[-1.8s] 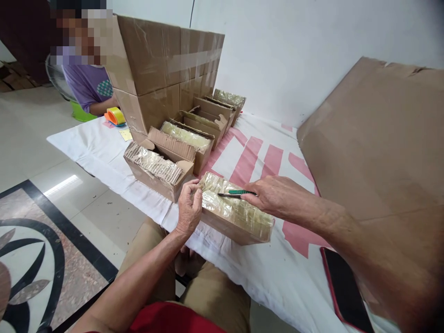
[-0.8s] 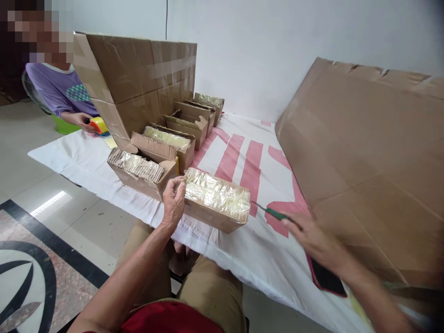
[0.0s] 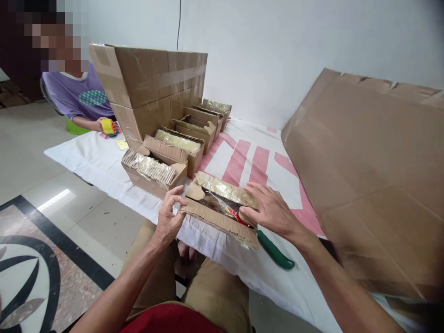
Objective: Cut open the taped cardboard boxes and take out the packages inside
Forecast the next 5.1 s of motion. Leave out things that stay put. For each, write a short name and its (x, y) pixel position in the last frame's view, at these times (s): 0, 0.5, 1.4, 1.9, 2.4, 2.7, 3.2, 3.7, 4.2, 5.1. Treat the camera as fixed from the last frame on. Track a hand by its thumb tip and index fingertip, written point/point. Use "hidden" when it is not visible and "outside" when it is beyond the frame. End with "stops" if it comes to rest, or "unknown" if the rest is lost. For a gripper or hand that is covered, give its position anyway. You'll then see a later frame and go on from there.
small taped cardboard box: (222, 209) (219, 206) (220, 213) (227, 200) (240, 181) stops
red bag of rice crackers: (231, 212) (231, 212) (228, 190) (326, 159) (290, 227) (255, 262) (292, 191) (170, 204) (149, 191) (154, 185)
left hand: (183, 210)/(183, 207) (183, 210)/(183, 211) (186, 209)/(189, 203) (194, 201)/(193, 192) (210, 200)/(202, 178) (213, 263)/(212, 209) (229, 199)/(223, 163) (123, 213)/(125, 189) (131, 192)/(126, 184) (150, 203)/(141, 186)
right hand: (243, 205)/(240, 190) (246, 179)/(244, 178) (240, 184)/(240, 189) (351, 174)/(353, 176) (343, 232)/(327, 226) (292, 234)/(279, 235) (333, 233)/(321, 193) (188, 241)/(197, 211) (162, 210)/(166, 206) (170, 206)/(171, 205)

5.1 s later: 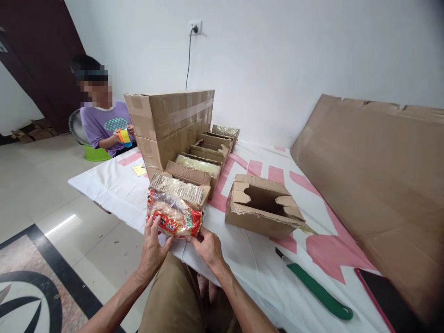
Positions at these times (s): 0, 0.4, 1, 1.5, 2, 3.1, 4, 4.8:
small taped cardboard box: (264, 208) (264, 208) (264, 208) (264, 208) (264, 208) (251, 240) (187, 235) (176, 210)
red bag of rice crackers: (174, 214) (183, 204) (191, 190) stops
left hand: (169, 233)/(160, 215) (177, 222)/(170, 204) (187, 206)/(180, 190) (183, 208)/(176, 191) (233, 225)/(225, 202) (220, 237)/(209, 220) (156, 233)/(153, 221) (155, 216)/(148, 206)
right hand: (190, 237)/(191, 235) (194, 225)/(195, 224) (202, 212)/(203, 206) (206, 235)/(202, 224) (320, 256)/(317, 242) (293, 212)/(287, 201) (216, 258)/(224, 220) (190, 233)/(200, 212)

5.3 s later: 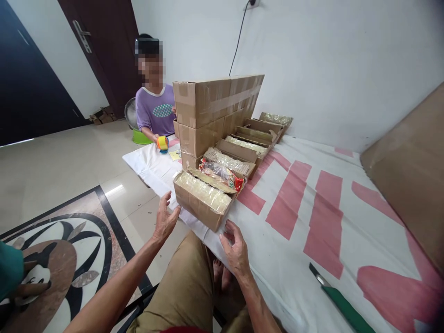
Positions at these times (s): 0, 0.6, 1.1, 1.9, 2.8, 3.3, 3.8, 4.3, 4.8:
green utility knife: (342, 305) (342, 305) (342, 305) (348, 321) outside stops
left hand: (178, 204)/(171, 192) (182, 172)/(187, 170) (178, 183)/(173, 173) (203, 252)/(209, 245) (218, 260)/(220, 263) (212, 266)/(214, 273) (191, 241)/(188, 243) (192, 218)/(189, 226) (192, 226)/(187, 230)
right hand: (222, 233)/(225, 221) (223, 234)/(221, 227) (216, 232)/(225, 215) outside/(355, 318) (272, 309)/(274, 291) (271, 316)/(269, 294) (269, 325)/(274, 302) (263, 331)/(266, 313) outside/(266, 317)

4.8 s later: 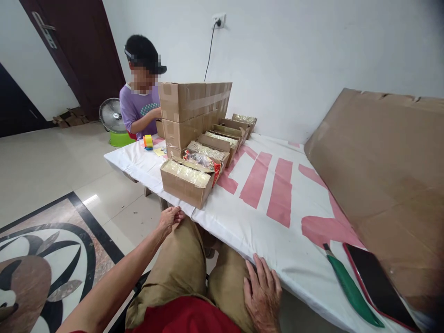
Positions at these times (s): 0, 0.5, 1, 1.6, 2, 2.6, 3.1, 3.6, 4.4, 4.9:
small taped cardboard box: (187, 183) (187, 183) (187, 183) (189, 179) (218, 194) (206, 192) (190, 179) stops
small taped cardboard box: hidden hidden hidden hidden (156, 157) (156, 157) (156, 157) (156, 157) (158, 158) (121, 173)
left hand: (183, 206)/(178, 211) (181, 210)/(175, 215) (216, 227)/(220, 223) (169, 179)/(163, 171) (212, 225)/(214, 204) (182, 202)/(175, 189) (180, 194)/(167, 176) (147, 171)/(133, 164) (144, 147)/(134, 142) (95, 180)/(97, 180)
right hand: (250, 275)/(245, 260) (251, 272)/(250, 257) (230, 226)/(228, 217) (201, 205)/(207, 190) (231, 219)/(233, 211) (217, 219)/(224, 213) (202, 209)/(207, 197) (192, 223)/(189, 218) (151, 197)/(155, 177) (130, 205)/(143, 179)

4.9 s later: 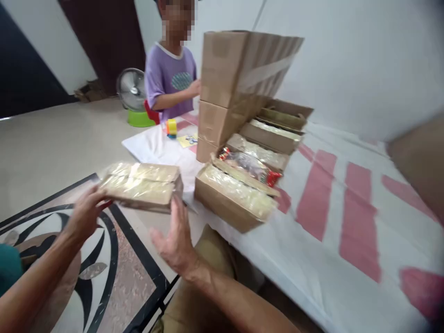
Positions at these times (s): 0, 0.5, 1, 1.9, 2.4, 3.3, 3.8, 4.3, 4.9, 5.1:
small taped cardboard box: (236, 195) (236, 195) (236, 195) (236, 195) (236, 195) (244, 197) (256, 173) (256, 175) (252, 173) (252, 173)
small taped cardboard box: (141, 186) (245, 311) (376, 289) (341, 249) (327, 244) (320, 245) (320, 246) (320, 244) (315, 265) (309, 262)
left hand: (108, 191)/(112, 187) outside/(181, 297) (324, 321)/(310, 262) (293, 278)/(278, 232) (242, 243)/(218, 220) (241, 220)/(214, 191) (258, 194)/(232, 171) (253, 203)/(232, 179) (273, 259)/(262, 235) (260, 258)/(246, 231)
right hand: (153, 233)/(169, 195) outside outside (351, 297)/(356, 283) (347, 299)/(355, 287) (342, 299)/(346, 289) (344, 300)/(345, 292) (347, 300)/(347, 291) (347, 330)/(341, 309) outside

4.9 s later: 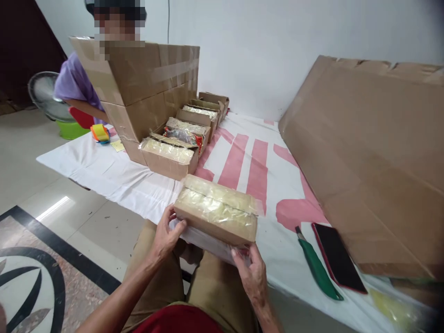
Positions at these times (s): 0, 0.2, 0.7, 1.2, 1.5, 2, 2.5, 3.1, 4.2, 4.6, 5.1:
green utility knife: (316, 265) (316, 265) (306, 245) (274, 220) (202, 194) (201, 196) (228, 207) (296, 226) (280, 248) stops
small taped cardboard box: (216, 212) (208, 211) (215, 212) (215, 212) (206, 213) (204, 213) (210, 213) (213, 212) (217, 212) (223, 209) (224, 209)
left hand: (184, 218)/(181, 204) (171, 220)/(167, 205) (185, 193)/(184, 179) (185, 198)/(188, 182) (184, 199)/(188, 181) (184, 201)/(188, 181) (182, 201)/(186, 182) (182, 196)/(177, 177) (176, 207)/(171, 213) (179, 215)/(181, 211) (181, 220)/(184, 213)
right hand: (234, 245)/(237, 235) (261, 253)/(259, 240) (303, 253)/(310, 245) (273, 231)/(264, 213) (208, 195)/(205, 190) (210, 198)/(208, 196) (242, 210)/(241, 216) (298, 230)/(291, 221) (250, 194)/(254, 175) (249, 190)/(251, 181) (225, 209)/(224, 215)

